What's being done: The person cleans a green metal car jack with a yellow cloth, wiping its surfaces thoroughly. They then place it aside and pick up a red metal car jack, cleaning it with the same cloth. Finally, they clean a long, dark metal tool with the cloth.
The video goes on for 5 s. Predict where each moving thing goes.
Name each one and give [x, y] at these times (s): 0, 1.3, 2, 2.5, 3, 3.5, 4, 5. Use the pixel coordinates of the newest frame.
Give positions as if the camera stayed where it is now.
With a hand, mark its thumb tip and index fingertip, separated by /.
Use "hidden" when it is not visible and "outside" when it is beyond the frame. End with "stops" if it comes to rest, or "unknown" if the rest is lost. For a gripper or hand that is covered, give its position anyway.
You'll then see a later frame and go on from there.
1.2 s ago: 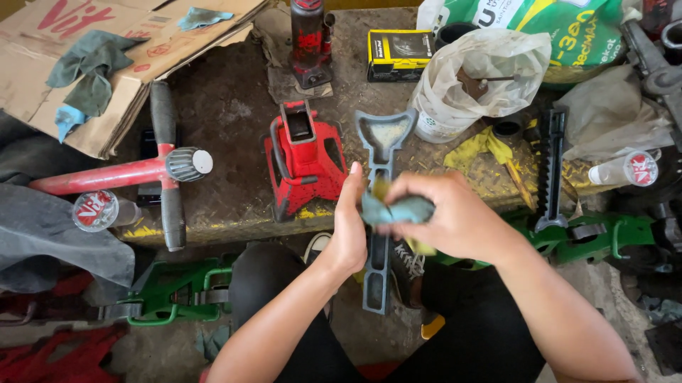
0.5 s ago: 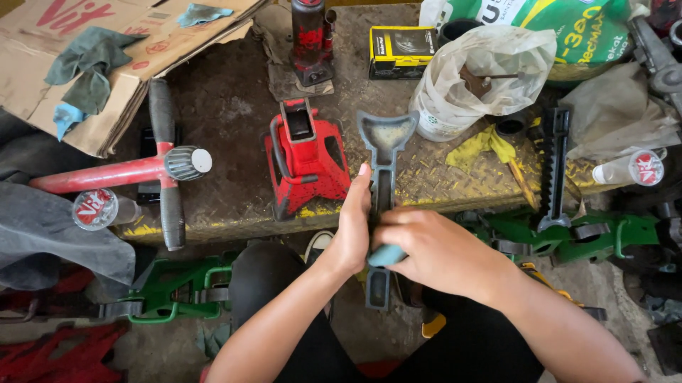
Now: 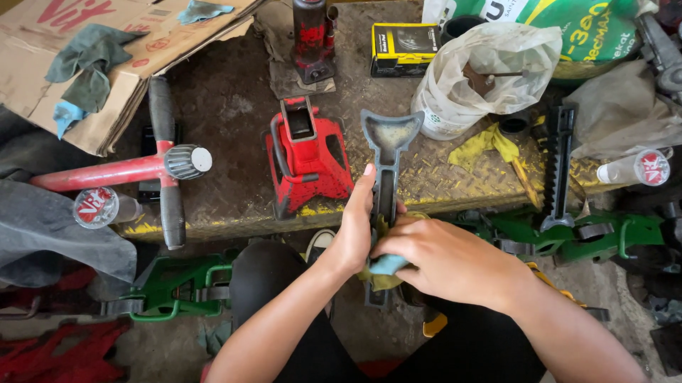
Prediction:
yellow and blue cloth bunch: [387, 264] [390, 228] [390, 198] [387, 222] [387, 259] [383, 279] stops
left hand: [364, 169]/[397, 207] [371, 173]/[396, 199] [368, 170]/[397, 202] [363, 170]/[395, 186] [367, 176]/[390, 201] [370, 175]/[395, 210] [369, 174]/[394, 210] [374, 180]/[389, 202]
right hand: [397, 278]/[376, 259] [399, 246]/[387, 221] [399, 204]/[386, 174] [391, 228]/[379, 202] [394, 265]/[380, 246] [379, 295]/[363, 267] [395, 288]/[375, 273] [390, 288]/[376, 268]

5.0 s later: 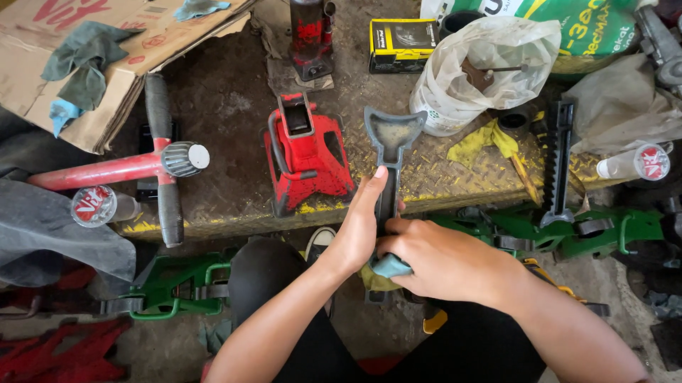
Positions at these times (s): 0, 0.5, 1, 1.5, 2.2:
grey metal jack stand post: [387, 199] [391, 195] [342, 314] [342, 314] hidden
yellow and blue cloth bunch: [386, 270] [390, 271] [375, 291] [360, 291] [360, 291]
left hand: [376, 171]/[391, 194] [398, 178]/[390, 198] [415, 216]/[390, 205] [380, 195]/[384, 197] [394, 199]/[391, 198]
right hand: [391, 280]/[377, 260] [393, 276]/[385, 256] [382, 276]/[370, 236] [377, 326]/[385, 320] [351, 318]/[349, 312]

